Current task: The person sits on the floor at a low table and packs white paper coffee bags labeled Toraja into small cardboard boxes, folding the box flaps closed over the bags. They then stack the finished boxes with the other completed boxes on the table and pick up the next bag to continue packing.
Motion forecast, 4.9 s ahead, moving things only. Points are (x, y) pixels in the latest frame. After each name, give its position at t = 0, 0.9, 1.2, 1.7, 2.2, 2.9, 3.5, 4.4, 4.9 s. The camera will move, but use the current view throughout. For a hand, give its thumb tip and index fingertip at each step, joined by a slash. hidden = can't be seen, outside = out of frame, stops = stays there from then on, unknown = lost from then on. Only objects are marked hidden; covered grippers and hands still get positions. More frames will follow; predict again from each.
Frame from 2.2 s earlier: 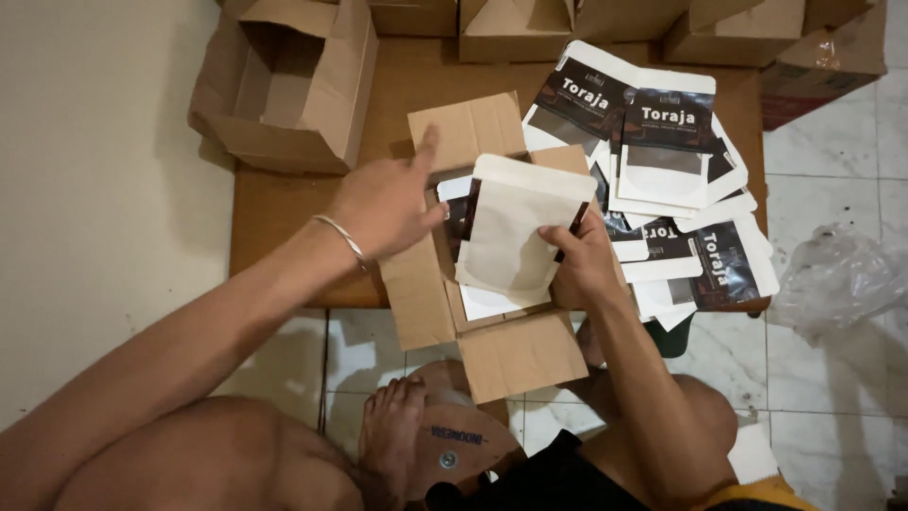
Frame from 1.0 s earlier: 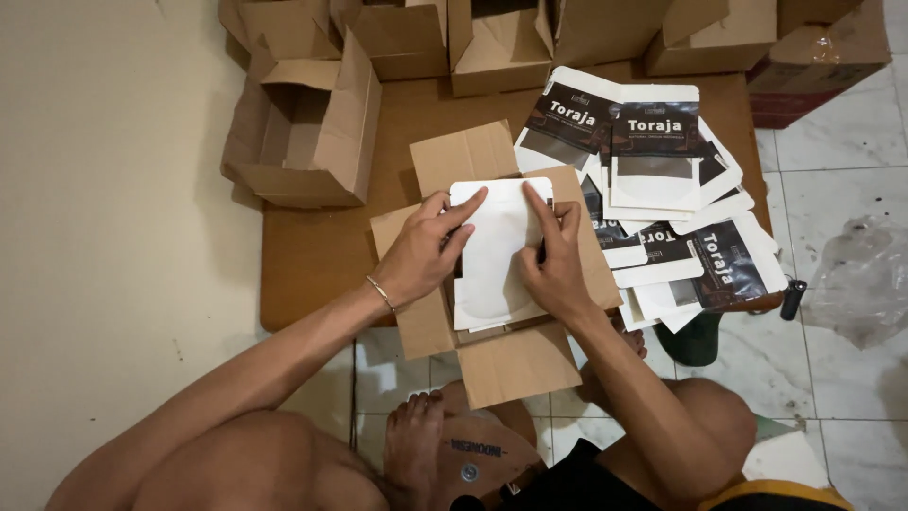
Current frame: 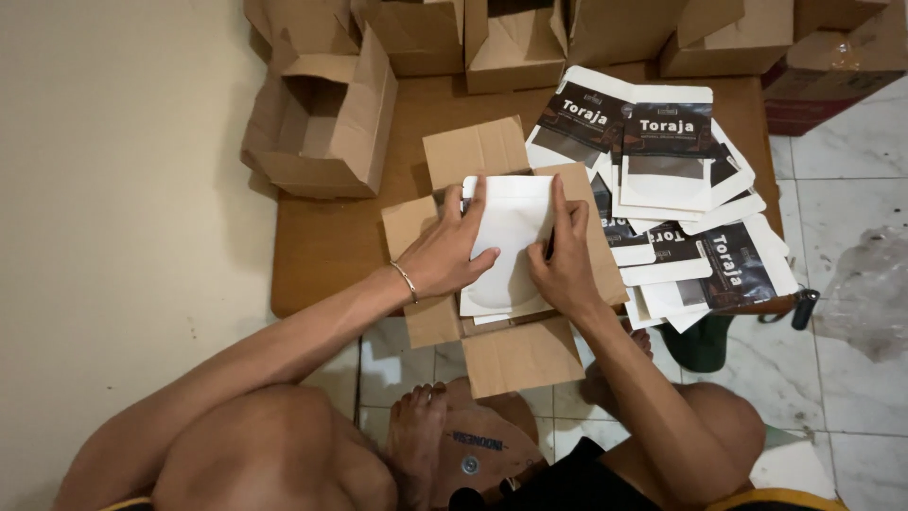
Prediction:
left hand: (493, 249)/(480, 178) (490, 259)/(503, 182) (494, 259)/(507, 183) (492, 257)/(503, 178) (487, 243)/(480, 166) (485, 244)/(471, 172) (478, 248)/(470, 178) (478, 192)/(489, 191) (495, 204)/(499, 206)
right hand: (541, 246)/(556, 177) (535, 245)/(518, 187) (535, 247)/(526, 183) (536, 247)/(531, 180) (538, 244)/(548, 174) (546, 236)/(556, 170) (549, 222)/(557, 176) (483, 264)/(538, 172) (495, 275)/(529, 184)

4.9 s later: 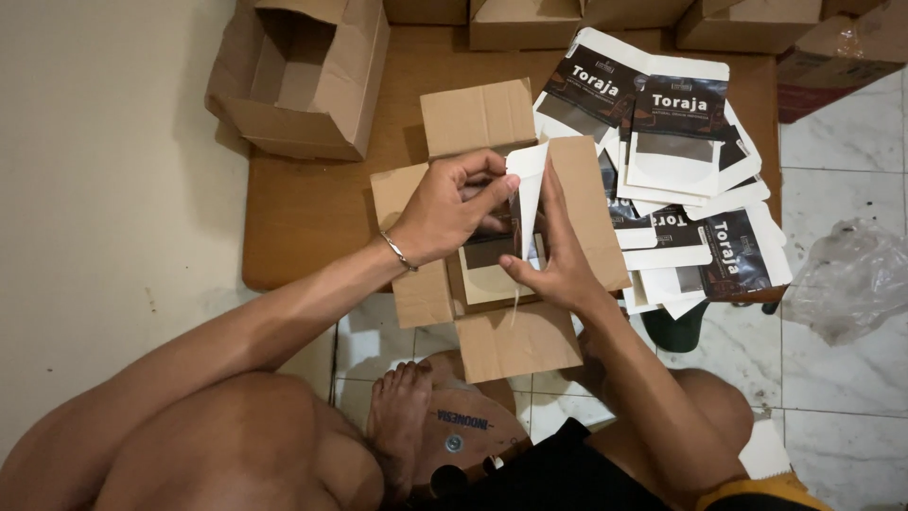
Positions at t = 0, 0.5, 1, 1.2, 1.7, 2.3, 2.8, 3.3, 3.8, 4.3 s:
left hand: (510, 179)/(512, 181) (491, 147)/(497, 145) (484, 166)/(480, 159) (484, 172)/(478, 151) (483, 179)/(501, 130) (507, 230)/(514, 145) (499, 226)/(507, 134) (499, 225)/(511, 134) (501, 230)/(524, 149) (500, 229)/(519, 144)
right hand: (500, 257)/(545, 159) (537, 255)/(528, 180) (556, 203)/(581, 153) (563, 205)/(604, 143) (554, 203)/(589, 139) (540, 207)/(555, 149) (527, 218)/(557, 151) (532, 212)/(567, 147) (526, 219)/(539, 157) (526, 217)/(547, 153)

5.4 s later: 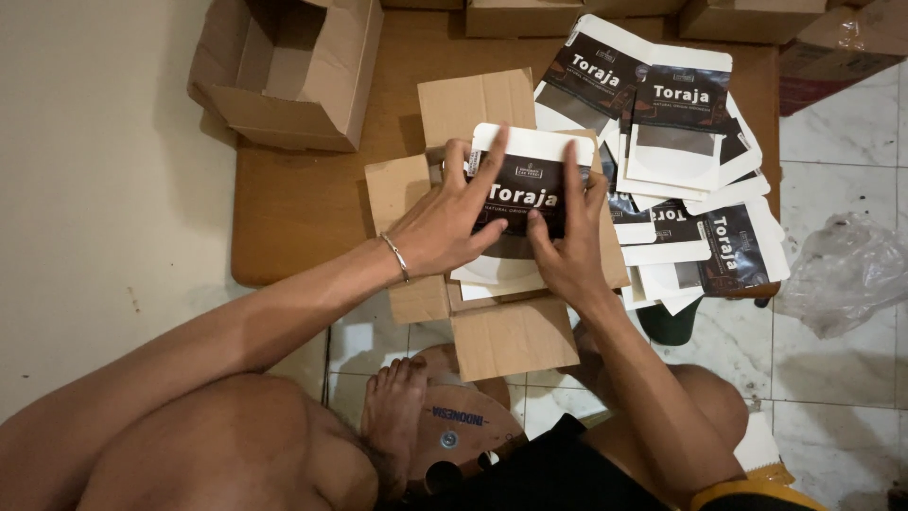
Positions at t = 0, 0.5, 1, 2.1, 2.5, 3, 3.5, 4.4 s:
white Toraja coffee bag: (522, 207) (522, 206) (524, 208) (516, 212) (517, 209) (524, 206) (513, 225) (504, 224)
left hand: (499, 215)/(505, 124) (499, 214)/(497, 113) (500, 229)/(512, 140) (481, 224)/(492, 148) (475, 182)/(469, 161) (490, 181)/(485, 187) (501, 212)/(504, 191) (480, 193)/(488, 135)
right hand: (535, 212)/(566, 147) (536, 210)/(589, 140) (540, 213)/(566, 149) (555, 205)/(586, 139) (566, 195)/(589, 146) (557, 191)/(563, 178) (553, 215)/(534, 210) (792, 475)/(796, 430)

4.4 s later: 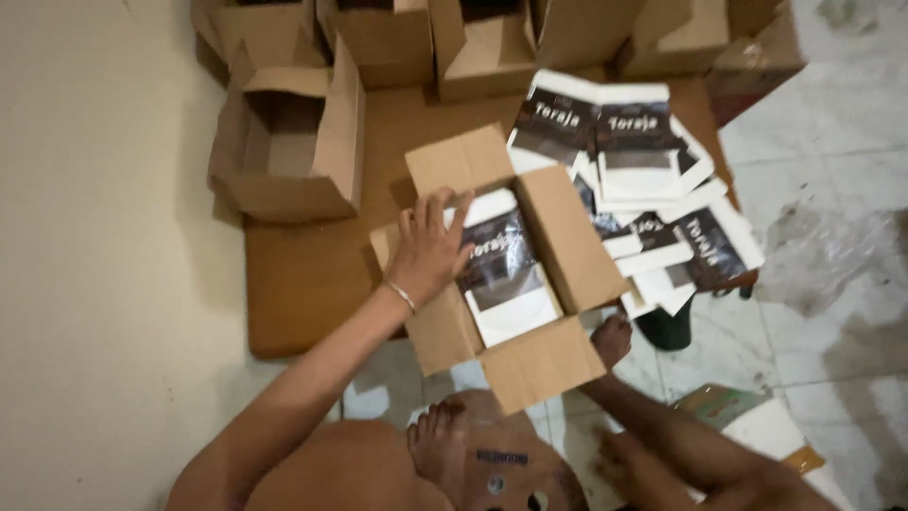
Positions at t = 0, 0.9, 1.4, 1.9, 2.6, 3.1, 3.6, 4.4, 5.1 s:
white Toraja coffee bag: (498, 267) (495, 262) (484, 266) (479, 269) (503, 255) (505, 248) (502, 243) (506, 254) (507, 258)
small brown cardboard box: (498, 268) (498, 268) (498, 268) (498, 268) (499, 257) (507, 247) (509, 247) (514, 260) (514, 260)
left hand: (469, 243)/(468, 193) (508, 316)/(496, 246) (496, 272)/(478, 237) (512, 266)/(491, 242) (410, 240)/(391, 209) (437, 266)/(411, 221) (442, 267)/(420, 224) (444, 271)/(434, 227) (443, 271)/(434, 230)
right hand: (810, 447)/(801, 404) (680, 444)/(673, 406) (581, 341)/(573, 313) (573, 332)/(561, 309) (583, 370)/(573, 360) (477, 291)/(483, 212) (476, 265)/(482, 217) (475, 277)/(471, 227) (476, 278)/(474, 231)

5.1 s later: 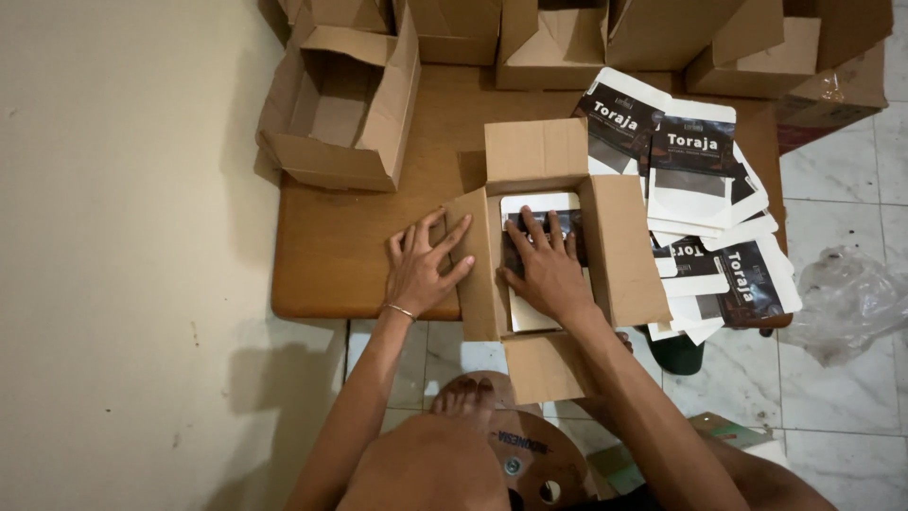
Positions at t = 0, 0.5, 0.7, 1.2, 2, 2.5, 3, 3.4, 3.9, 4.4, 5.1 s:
white Toraja coffee bag: (543, 261) (547, 262) (545, 263) (547, 261) (556, 240) stops
left hand: (473, 262)/(471, 219) (472, 261)/(473, 221) (473, 259)/(472, 219) (471, 259)/(472, 220) (470, 268)/(455, 210) stops
right hand: (504, 274)/(509, 226) (503, 274)/(511, 230) (506, 279)/(512, 235) (505, 276)/(512, 233) (601, 289)/(629, 237) (624, 250)/(651, 203) (574, 284)/(577, 222) (589, 292)/(575, 247) (590, 351)/(573, 253) (582, 346)/(568, 251) (561, 342)/(572, 252)

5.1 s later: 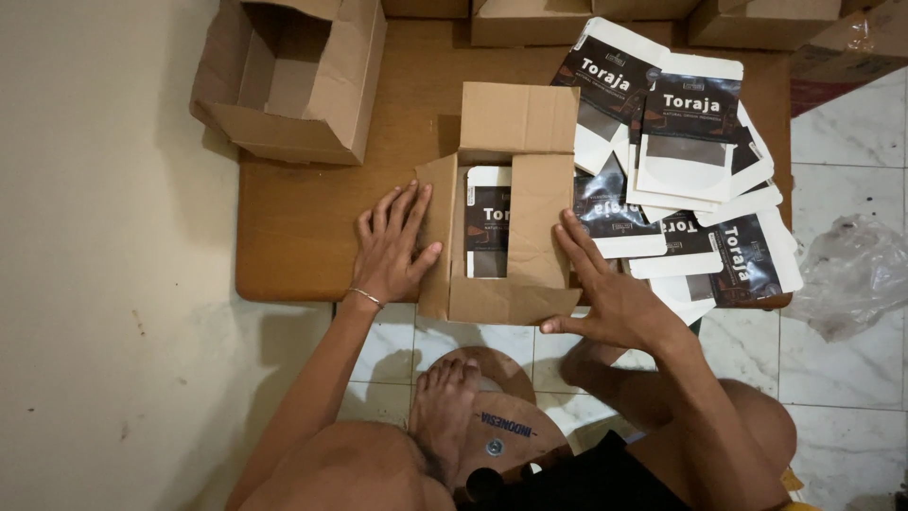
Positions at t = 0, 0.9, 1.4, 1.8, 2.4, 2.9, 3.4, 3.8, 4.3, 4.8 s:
left hand: (441, 247)/(430, 189) (426, 245)/(407, 183) (417, 238)/(395, 183) (424, 240)/(400, 185) (501, 274)/(501, 217) (520, 275)/(487, 213) (525, 282)/(480, 214) (523, 294)/(478, 213) (498, 274)/(475, 205) (510, 287)/(499, 222)
right hand: (541, 329)/(559, 229) (528, 284)/(551, 230) (518, 264)/(535, 212) (514, 263)/(539, 205) (515, 270)/(536, 208) (515, 268)/(533, 211) (501, 249)/(549, 163) (497, 252)/(524, 175) (502, 245)/(528, 161) (501, 239)/(504, 152)

